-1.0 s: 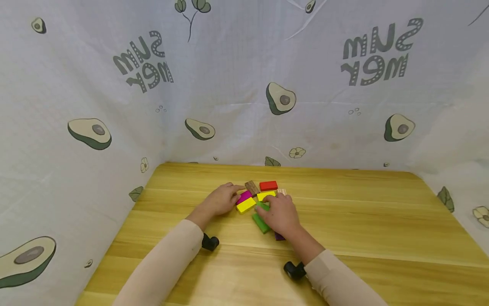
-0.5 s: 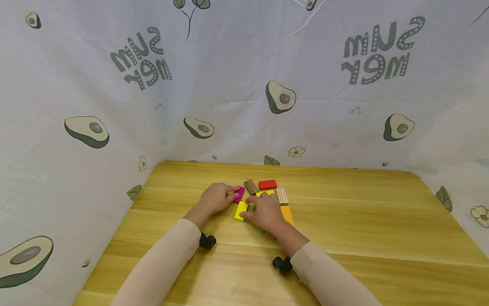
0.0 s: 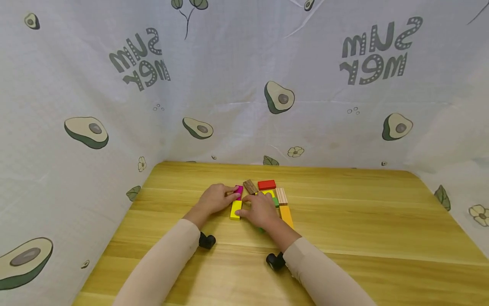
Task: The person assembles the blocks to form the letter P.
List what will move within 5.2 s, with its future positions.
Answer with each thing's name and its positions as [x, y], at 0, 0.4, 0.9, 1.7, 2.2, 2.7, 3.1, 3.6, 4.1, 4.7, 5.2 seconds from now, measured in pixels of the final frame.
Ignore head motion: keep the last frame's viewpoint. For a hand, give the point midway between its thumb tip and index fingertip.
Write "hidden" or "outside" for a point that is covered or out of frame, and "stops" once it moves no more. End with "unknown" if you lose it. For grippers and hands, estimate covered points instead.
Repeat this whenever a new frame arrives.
magenta block: [238, 192] [238, 193] [237, 192] [238, 179] [238, 178] stops
yellow block: [236, 210] [234, 210] [234, 209] [235, 195] [235, 193] [235, 192] [235, 192] [235, 192] [235, 192] [236, 188] [236, 188]
long orange block: [287, 218] [287, 218] [287, 218] [289, 222] [240, 218] [233, 213] [231, 213] [231, 214] [231, 215] [232, 210] [231, 210]
dark brown wooden block: [250, 186] [250, 186] [250, 186] [250, 186] [250, 186] [250, 186] [250, 186] [250, 186] [250, 186] [247, 188] [238, 211]
left hand: [248, 192] [246, 196] [245, 195] [246, 181] [246, 181] [246, 181] [246, 181] [247, 187] [246, 189] [247, 185] [246, 185]
right hand: [247, 209] [246, 207] [254, 206] [298, 226] [249, 221] [242, 217] [241, 218] [241, 218] [247, 202] [255, 191] [245, 217]

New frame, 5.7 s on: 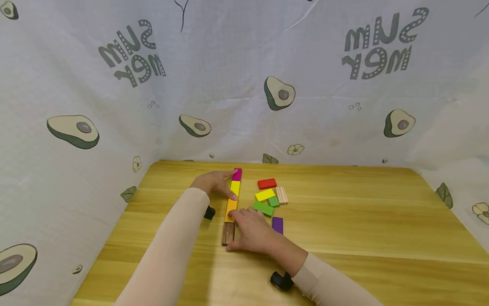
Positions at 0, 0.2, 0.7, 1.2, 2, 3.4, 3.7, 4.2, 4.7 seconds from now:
green rectangular block: [262, 223] [262, 223] [262, 223] [258, 222] [253, 221] [223, 257] stops
right hand: [235, 234] [232, 233] [230, 238] [238, 232] [259, 224] [229, 259] [228, 242] [230, 238] [233, 231]

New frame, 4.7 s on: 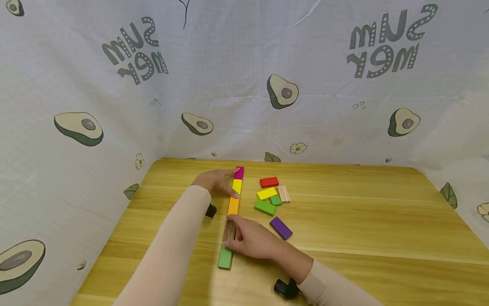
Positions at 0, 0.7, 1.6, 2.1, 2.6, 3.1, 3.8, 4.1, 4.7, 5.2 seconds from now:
red block: [269, 182] [265, 179] [255, 171] [253, 166] stops
yellow block: [267, 194] [267, 194] [267, 194] [267, 194] [267, 194] [267, 194] [266, 190] [271, 176] [268, 166] [268, 166]
right hand: [235, 230] [279, 177] [269, 168] [267, 167] [267, 166] [267, 165] [279, 188] [284, 177] [282, 167] [282, 167]

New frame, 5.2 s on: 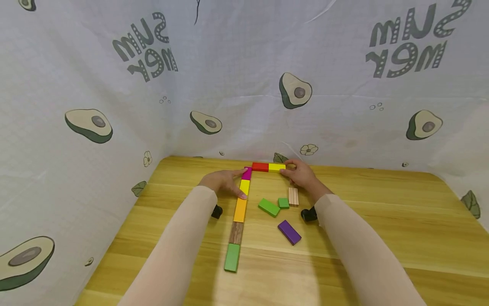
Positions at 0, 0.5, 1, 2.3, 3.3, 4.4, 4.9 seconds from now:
pale striped wooden block: [293, 196] [294, 196] [294, 182] [290, 178] stops
small green cube: [283, 203] [283, 203] [283, 203] [283, 203] [256, 194] stops
right hand: [292, 168] [298, 189] [303, 181] [297, 187] [267, 196] [283, 211] [280, 202]

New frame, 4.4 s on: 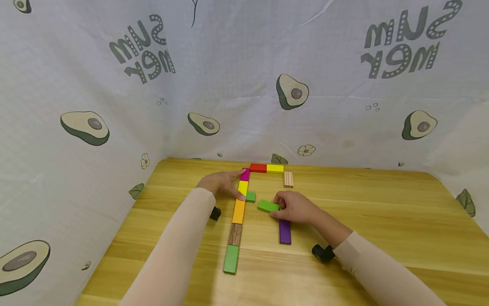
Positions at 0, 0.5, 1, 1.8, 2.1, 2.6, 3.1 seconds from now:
purple block: [285, 232] [285, 232] [285, 232] [288, 219] [289, 198] [285, 195] [284, 195]
right hand: [282, 212] [279, 203] [277, 201] [298, 225] [300, 205] [297, 202] [297, 200]

